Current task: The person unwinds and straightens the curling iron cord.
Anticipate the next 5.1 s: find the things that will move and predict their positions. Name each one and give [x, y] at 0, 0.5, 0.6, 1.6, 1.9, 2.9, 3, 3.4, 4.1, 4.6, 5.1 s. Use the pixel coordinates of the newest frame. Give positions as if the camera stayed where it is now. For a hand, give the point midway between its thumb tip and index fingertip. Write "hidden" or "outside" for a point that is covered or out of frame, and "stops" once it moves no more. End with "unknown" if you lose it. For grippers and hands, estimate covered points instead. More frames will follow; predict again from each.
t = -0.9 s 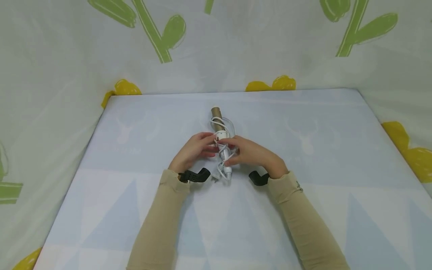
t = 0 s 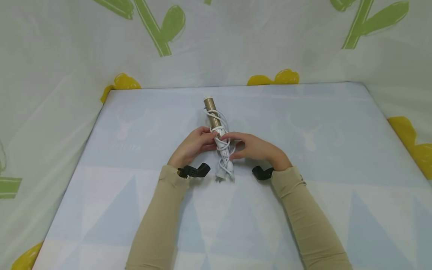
white and gold curling iron with cord: [219, 135] [213, 135] [213, 135] [205, 133] [203, 132] [199, 132] [200, 132] [201, 129] [206, 124] [207, 125] [200, 119]
left hand: [214, 133] [213, 131] [212, 131] [204, 125] [202, 123] [204, 127] [204, 127] [207, 126] [213, 125] [212, 123] [206, 117]
right hand: [224, 149] [220, 144] [219, 145] [223, 156] [223, 158] [221, 159] [221, 159] [219, 159] [221, 154] [221, 152] [223, 143]

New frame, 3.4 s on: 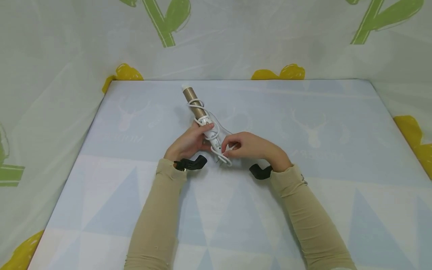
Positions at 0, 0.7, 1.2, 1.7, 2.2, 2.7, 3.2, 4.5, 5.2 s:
white and gold curling iron with cord: [205, 124] [210, 119] [211, 119] [204, 113] [214, 114] [212, 114] [215, 114] [215, 110] [213, 107]
left hand: [211, 121] [217, 120] [216, 118] [211, 111] [218, 113] [216, 113] [220, 112] [221, 112] [215, 108]
right hand: [223, 154] [225, 150] [225, 147] [227, 138] [236, 129] [234, 124] [242, 115] [253, 110] [263, 101]

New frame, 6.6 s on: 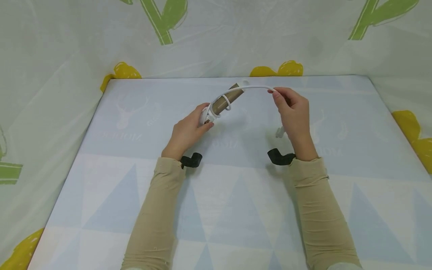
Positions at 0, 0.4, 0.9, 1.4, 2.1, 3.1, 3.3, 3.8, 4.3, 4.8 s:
white and gold curling iron with cord: [214, 112] [211, 110] [211, 112] [209, 112] [208, 112] [210, 110] [212, 111] [217, 113] [226, 126] [229, 130]
left hand: [210, 114] [207, 112] [207, 112] [205, 112] [205, 112] [209, 111] [212, 111] [216, 114] [226, 127] [225, 130]
right hand: [272, 91] [267, 101] [258, 114] [242, 133] [242, 145] [259, 126] [262, 123] [268, 114] [278, 100] [268, 94]

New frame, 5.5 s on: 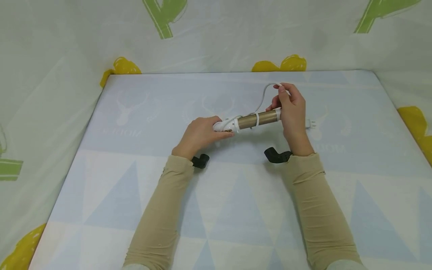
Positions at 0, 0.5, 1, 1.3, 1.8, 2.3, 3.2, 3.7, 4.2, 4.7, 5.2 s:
white and gold curling iron with cord: [235, 124] [239, 132] [244, 138] [243, 137] [241, 135] [240, 135] [238, 131] [237, 127] [234, 124] [231, 119] [229, 116]
left hand: [226, 132] [228, 136] [231, 142] [230, 140] [227, 143] [226, 142] [228, 137] [228, 132] [225, 130] [222, 124] [222, 121]
right hand: [277, 86] [263, 95] [248, 98] [248, 94] [252, 92] [257, 89] [281, 81] [301, 76] [307, 75] [323, 70] [316, 74]

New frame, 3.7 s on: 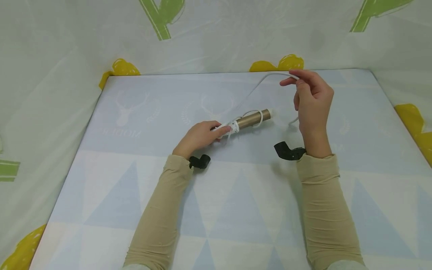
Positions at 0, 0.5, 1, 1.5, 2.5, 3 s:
white and gold curling iron with cord: [234, 126] [232, 123] [229, 118] [227, 115] [235, 123] [240, 135]
left hand: [225, 131] [223, 129] [220, 123] [219, 120] [226, 127] [232, 136]
right hand: [296, 74] [302, 73] [318, 68] [312, 72] [299, 78] [312, 72]

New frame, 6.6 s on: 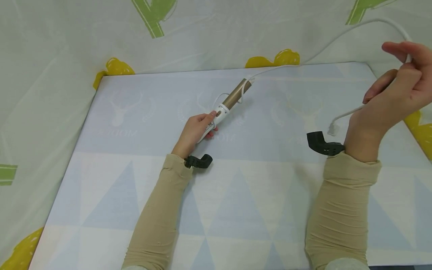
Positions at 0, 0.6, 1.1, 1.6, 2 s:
white and gold curling iron with cord: [222, 110] [223, 109] [223, 110] [227, 113] [232, 119]
left hand: [215, 117] [215, 116] [216, 116] [220, 118] [225, 124]
right hand: [407, 57] [388, 61] [332, 65] [295, 73] [275, 78]

